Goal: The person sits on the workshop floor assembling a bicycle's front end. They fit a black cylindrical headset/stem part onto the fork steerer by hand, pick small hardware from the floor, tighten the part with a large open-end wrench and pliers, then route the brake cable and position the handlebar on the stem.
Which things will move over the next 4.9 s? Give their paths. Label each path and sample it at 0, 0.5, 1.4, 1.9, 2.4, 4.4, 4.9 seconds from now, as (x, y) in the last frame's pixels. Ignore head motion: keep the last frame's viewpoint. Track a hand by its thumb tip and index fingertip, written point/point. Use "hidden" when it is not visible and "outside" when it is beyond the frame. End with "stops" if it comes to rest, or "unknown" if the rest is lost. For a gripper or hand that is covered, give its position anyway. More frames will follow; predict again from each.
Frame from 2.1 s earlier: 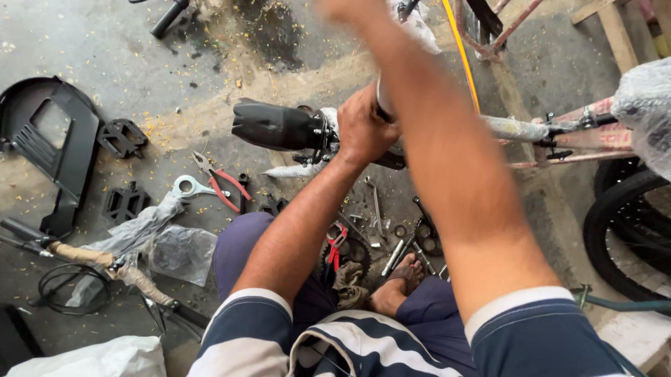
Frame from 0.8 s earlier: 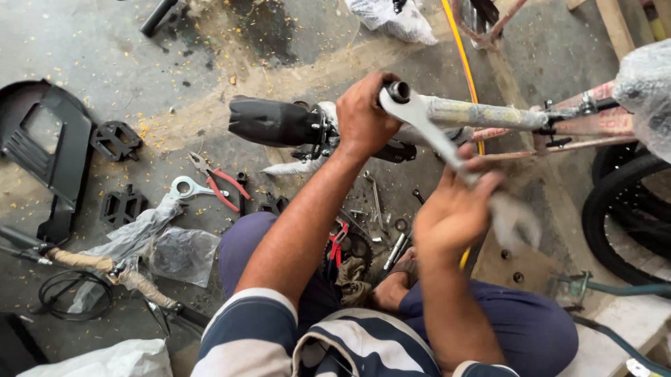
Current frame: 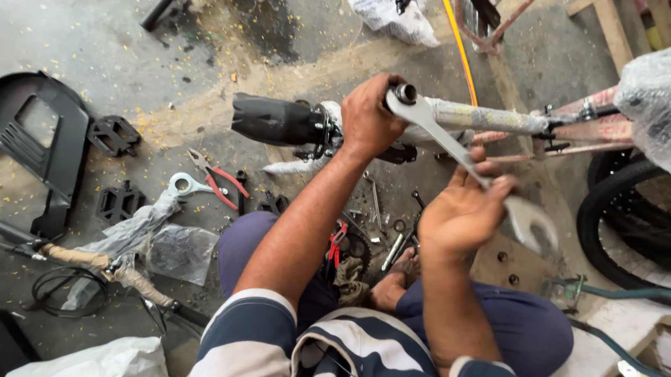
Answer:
large open-end wrench: (468, 163) (421, 41) (424, 44) (454, 167) (418, 39) hidden (464, 161)
right hand: (505, 174)/(487, 170) outside outside (480, 170)/(463, 163) outside unknown

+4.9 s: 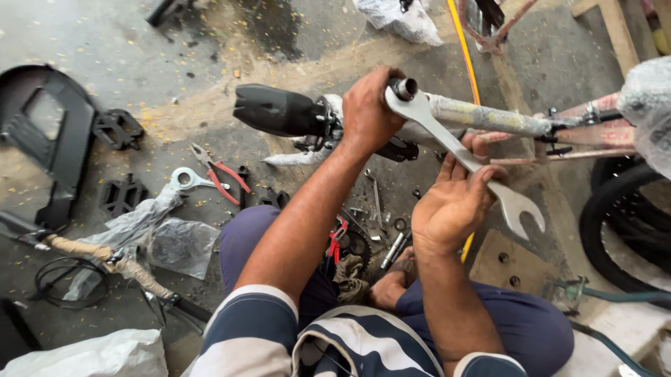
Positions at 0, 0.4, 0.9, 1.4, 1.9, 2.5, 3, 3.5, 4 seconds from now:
large open-end wrench: (463, 155) (463, 151) (483, 194) (421, 226) (423, 188) (445, 137) (445, 132) (426, 147) (397, 174)
black headset nut: (404, 89) (398, 84) (389, 82) (389, 82) (389, 82) (392, 83) stops
left hand: (412, 92)/(399, 74) (406, 114)/(390, 67) (356, 126)/(342, 80) (376, 229)/(378, 214) (373, 177)/(356, 135) (333, 154)/(325, 96) (337, 153)/(322, 96) (337, 155)/(314, 102) (336, 154)/(315, 103)
right hand: (487, 174)/(482, 150) (505, 179)/(487, 159) (518, 216)/(505, 195) (426, 230)/(416, 221) (416, 195)/(414, 197) (432, 114)/(425, 133) (429, 118)/(422, 133) (415, 133)/(414, 144) (401, 144)/(389, 156)

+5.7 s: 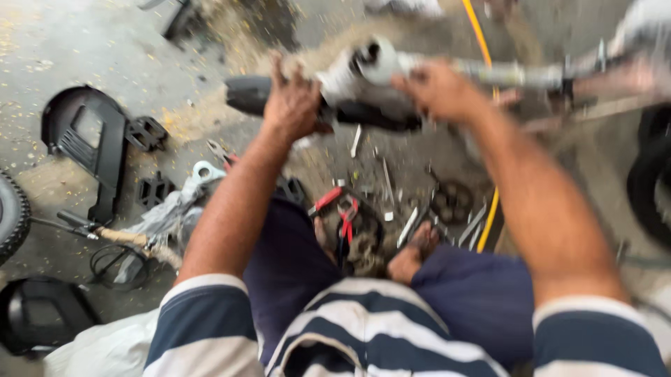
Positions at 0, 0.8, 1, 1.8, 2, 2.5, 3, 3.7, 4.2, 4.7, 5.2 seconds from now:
large open-end wrench: (419, 75) (380, 200) (374, 218) (378, 196) stops
handlebar with stem and brake cable: (147, 245) (147, 245) (147, 245) (153, 256) (156, 252) (113, 243) (393, 195) outside outside outside outside
left hand: (331, 131)/(311, 79) (274, 144)/(227, 95) (205, 211)/(184, 197) (178, 241)/(157, 258) (184, 239)/(170, 247) (148, 262)/(119, 246) (345, 172)/(400, 156) (402, 64)/(397, 25) (385, 54)/outside (396, 53)/(387, 10) (391, 49)/(383, 17)
right hand: (390, 85)/(397, 91) (351, 213)/(359, 204) (365, 207)/(375, 198) (374, 237)/(376, 224) (369, 240)/(370, 225) (339, 206)/(335, 191) (438, 111)/(416, 97) outside outside outside outside

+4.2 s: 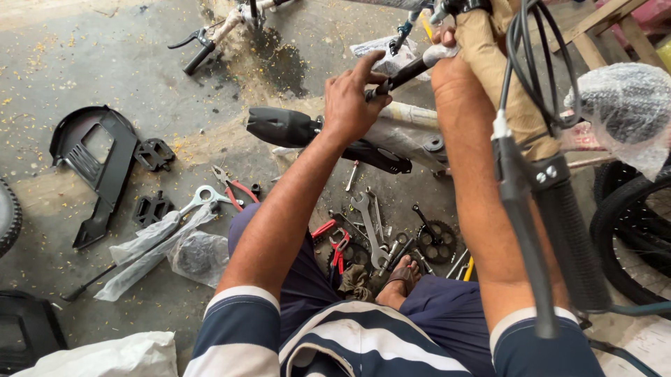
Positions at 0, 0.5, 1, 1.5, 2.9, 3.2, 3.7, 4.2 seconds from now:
handlebar with stem and brake cable: (472, 26) (443, 33) (423, 41) (416, 12) (388, 44) (369, 64) (448, 62) hidden
left hand: (388, 101)/(381, 52) (398, 101)/(392, 69) (393, 98)/(388, 74) (389, 84)/(391, 69) (386, 104)/(380, 95) (346, 84)/(348, 79) (374, 89)/(353, 69) (389, 91)/(370, 79)
right hand: (472, 10)/(463, 24) (449, 21)/(445, 30) (419, 16)/(442, 8) outside outside/(410, 43) (425, 77)/(403, 86) (512, 35)/outside unknown

